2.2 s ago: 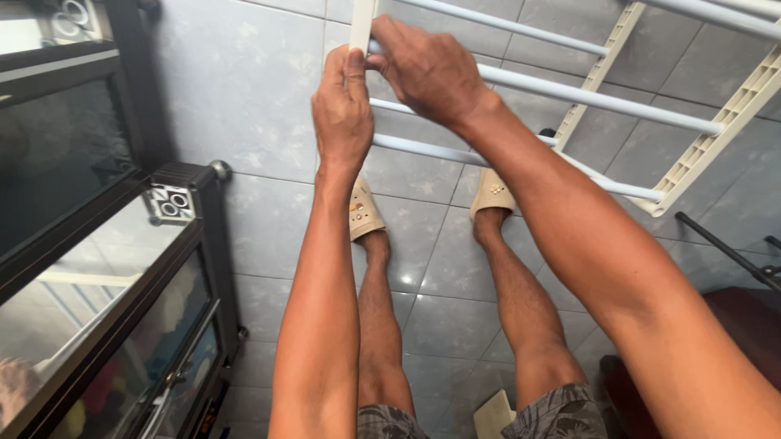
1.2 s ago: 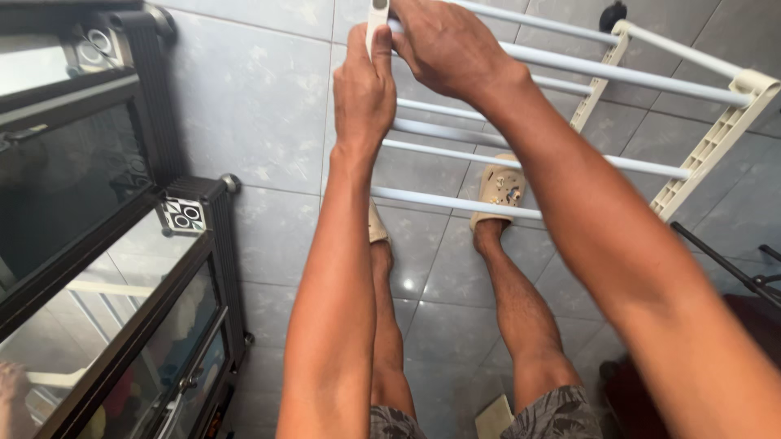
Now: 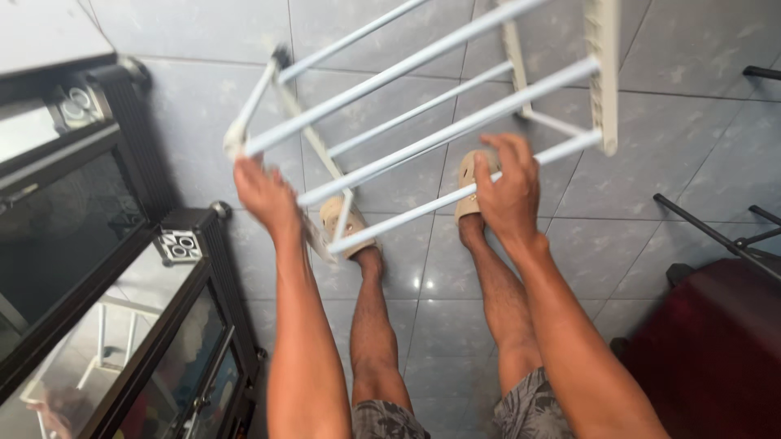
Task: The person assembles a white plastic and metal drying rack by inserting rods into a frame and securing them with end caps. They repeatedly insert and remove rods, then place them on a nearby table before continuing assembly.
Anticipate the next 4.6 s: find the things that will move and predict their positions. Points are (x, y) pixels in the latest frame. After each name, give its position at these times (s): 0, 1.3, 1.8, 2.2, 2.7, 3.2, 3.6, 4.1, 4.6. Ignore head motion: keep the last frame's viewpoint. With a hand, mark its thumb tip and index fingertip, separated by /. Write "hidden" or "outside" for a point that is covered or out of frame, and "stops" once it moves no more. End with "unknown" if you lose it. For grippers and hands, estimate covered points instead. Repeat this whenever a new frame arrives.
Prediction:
white plastic rack frame: (433, 116) (449, 100) (452, 104) (437, 99) (438, 97) (438, 95) (439, 92) (449, 102) (442, 110)
pale blue rod: (415, 63) (516, 66) (458, 80) (451, 71) hidden hidden hidden (458, 52) (468, 46)
pale blue rod: (449, 132) (428, 139) (458, 159) (457, 148) (419, 75) (441, 67) (451, 65) (458, 83) (460, 131)
pale blue rod: (464, 193) (424, 142) (455, 158) (457, 148) (470, 136) (472, 142) (466, 144) (473, 158) (442, 193)
left hand: (244, 159)/(263, 152) (258, 118)/(270, 100) (295, 125)/(311, 114) (303, 130)/(314, 127) (316, 122)/(313, 119) (314, 126)/(311, 112) (320, 129)/(320, 126) (307, 65)/(320, 80) (312, 103)/(320, 114)
right hand: (475, 157)/(478, 136) (313, 134)/(312, 102) (316, 171)/(326, 147) (326, 174)/(337, 154) (330, 169)/(340, 157) (330, 173)/(343, 161) (335, 172)/(329, 152) (321, 110)/(328, 92) (335, 140)/(343, 125)

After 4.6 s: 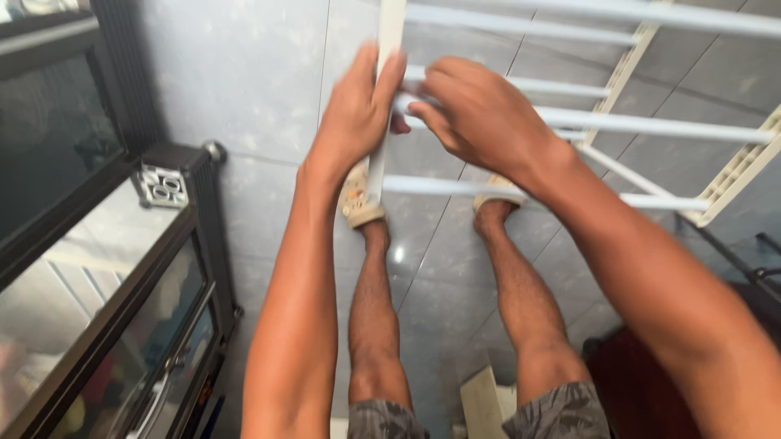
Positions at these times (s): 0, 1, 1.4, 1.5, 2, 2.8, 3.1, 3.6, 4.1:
white plastic rack frame: (567, 91) (547, 85) (572, 102) (570, 103) (561, 97) (527, 84) (470, 64) (424, 73) (440, 79)
pale blue rod: (635, 10) (595, 42) (615, 41) (613, 36) (598, 27) (555, 3) outside outside outside
pale blue rod: (586, 121) (555, 142) (578, 145) (576, 140) (570, 135) (524, 116) (486, 44) (411, 52) (419, 76)
pale blue rod: (543, 194) (527, 208) (543, 214) (542, 210) (538, 198) (495, 190) (476, 136) (427, 143) (443, 159)
left hand: (398, 59)/(396, 74) (353, 18)/(375, 35) (376, 87)/(385, 69) (377, 87)/(387, 71) (370, 77)/(379, 68) (308, 55)/(320, 68) (294, 35)/(250, 1) (583, 140)/(569, 119) (599, 161)/(570, 146)
right hand: (413, 110)/(427, 93) (380, 34)/outside (403, 123)/(418, 98) (399, 147)/(409, 128) (389, 136)/(398, 128) (556, 141)/(558, 123) (658, 135)/(695, 106) (601, 108)/(581, 110) (616, 119)/(595, 125)

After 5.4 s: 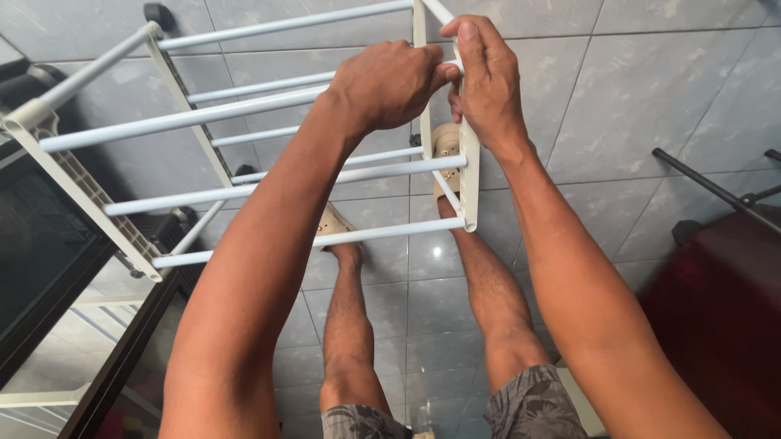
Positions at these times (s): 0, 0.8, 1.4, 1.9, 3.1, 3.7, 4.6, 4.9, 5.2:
white plastic rack frame: (275, 146) (290, 142) (304, 150) (289, 151) (291, 144) outside stops
pale blue rod: (250, 106) (271, 126) (268, 151) (256, 151) (232, 188) (464, 307) outside outside outside
pale blue rod: (287, 185) (303, 198) (313, 212) (305, 211) (317, 196) (169, 177) stops
pale blue rod: (311, 241) (328, 247) (342, 255) (332, 254) (327, 251) (361, 281) stops
left hand: (453, 72)/(423, 75) (453, 77)/(433, 80) (451, 85)/(426, 117) (435, 106)/(420, 101) (400, 93)/(381, 107) (605, 95)/(592, 97) outside outside outside
right hand: (472, 27)/(446, 39) (463, 38)/(439, 48) (464, 47)/(438, 64) (454, 55)/(434, 71) (505, 50)/(473, 57) (429, 318)/(412, 264) outside outside outside

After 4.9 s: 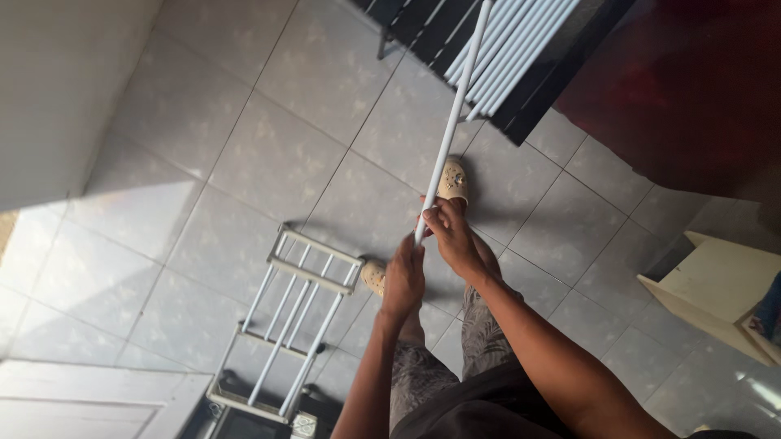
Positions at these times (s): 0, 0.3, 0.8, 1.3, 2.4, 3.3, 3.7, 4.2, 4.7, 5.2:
white plastic rack frame: (283, 323) (283, 323) (283, 323) (283, 323) (283, 323) (283, 323) (283, 323) (311, 364) (305, 368) (298, 382)
pale blue rod: (454, 116) (496, 72) (508, 30) (511, 7) hidden hidden hidden hidden hidden hidden
pale blue rod: (283, 341) (283, 341) (283, 341) (283, 341) (283, 341) (283, 341) (283, 341) (333, 370) (335, 366) (335, 363)
pale blue rod: (311, 354) (311, 354) (311, 354) (311, 354) (311, 354) (311, 354) (311, 354) (347, 406) (333, 421) (321, 436)
left hand: (419, 249)/(417, 239) (431, 182)/(429, 172) (443, 114)/(441, 103) (459, 99)/(454, 79) (436, 364)/(427, 356) outside outside outside stops
right hand: (427, 215)/(422, 202) (439, 173)/(438, 162) (471, 146)/(474, 124) (474, 111)/(475, 93) (441, 358)/(434, 349) outside outside outside/(313, 434) outside/(307, 429) outside/(304, 429)

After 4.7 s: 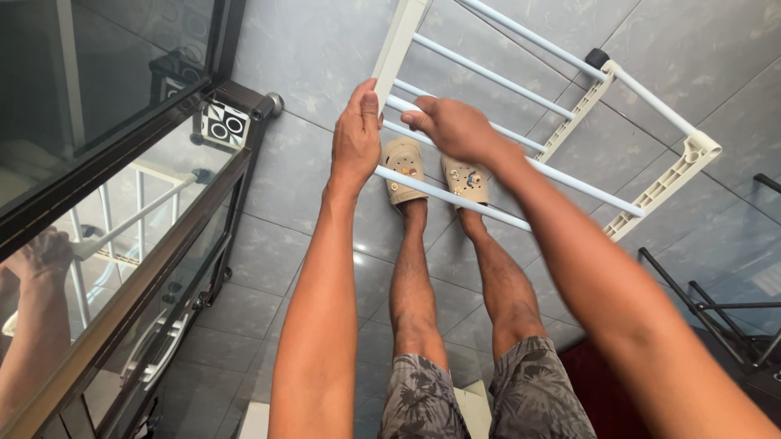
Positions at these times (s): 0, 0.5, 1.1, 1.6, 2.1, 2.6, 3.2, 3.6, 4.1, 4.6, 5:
white plastic rack frame: (537, 110) (531, 108) (538, 110) (499, 90) (499, 106) (499, 106) (509, 129) (516, 127) (516, 126) (523, 128) (523, 128)
pale blue rod: (512, 156) (524, 160) (516, 166) (594, 201) (502, 226) (303, 166) (339, 143) (335, 145) (335, 149) (332, 143) (326, 142)
pale blue rod: (482, 210) (481, 210) (488, 215) (476, 186) (484, 207) (461, 203) (470, 194) (476, 195) (472, 198) (479, 202) (472, 201)
left hand: (370, 90)/(377, 82) (373, 89)/(380, 82) (376, 88)/(383, 82) (311, 76)/(333, 75) (413, 212)/(392, 168) (318, 174)/(320, 171) (351, 128)/(351, 126) (352, 126)/(352, 127) (351, 126)/(352, 128) (351, 128)/(349, 128) (346, 126)/(346, 124)
right hand: (401, 115)/(419, 120) (402, 120)/(423, 116) (404, 111)/(410, 130) (470, 150)/(480, 143) (426, 199)/(415, 166) (370, 180)/(378, 156) (375, 162)/(377, 170) (377, 160)/(394, 157) (370, 151)/(365, 161) (363, 162)/(381, 159) (363, 151)/(360, 169)

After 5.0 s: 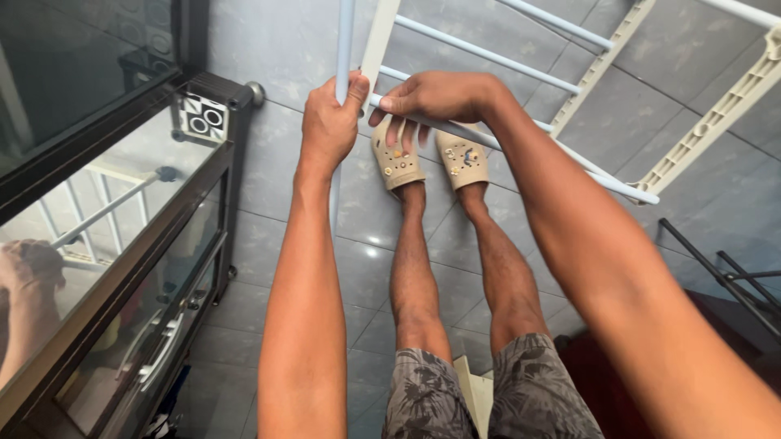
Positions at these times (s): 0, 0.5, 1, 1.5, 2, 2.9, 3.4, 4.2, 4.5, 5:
white plastic rack frame: (561, 67) (526, 72) (521, 53) outside stops
pale blue rod: (342, 110) (291, 104) (301, 121) (581, 284) outside outside outside outside outside outside
pale blue rod: (515, 150) (597, 189) (559, 195) (740, 334) outside outside outside outside outside outside
left hand: (366, 76)/(364, 80) (315, 69)/(328, 91) (318, 93)/(300, 73) (558, 260)/(575, 231) outside outside outside outside outside outside
right hand: (387, 105)/(383, 130) (471, 135)/(472, 132) (438, 170)/(443, 161) (700, 250)/(667, 224) outside/(727, 416) outside outside outside outside outside

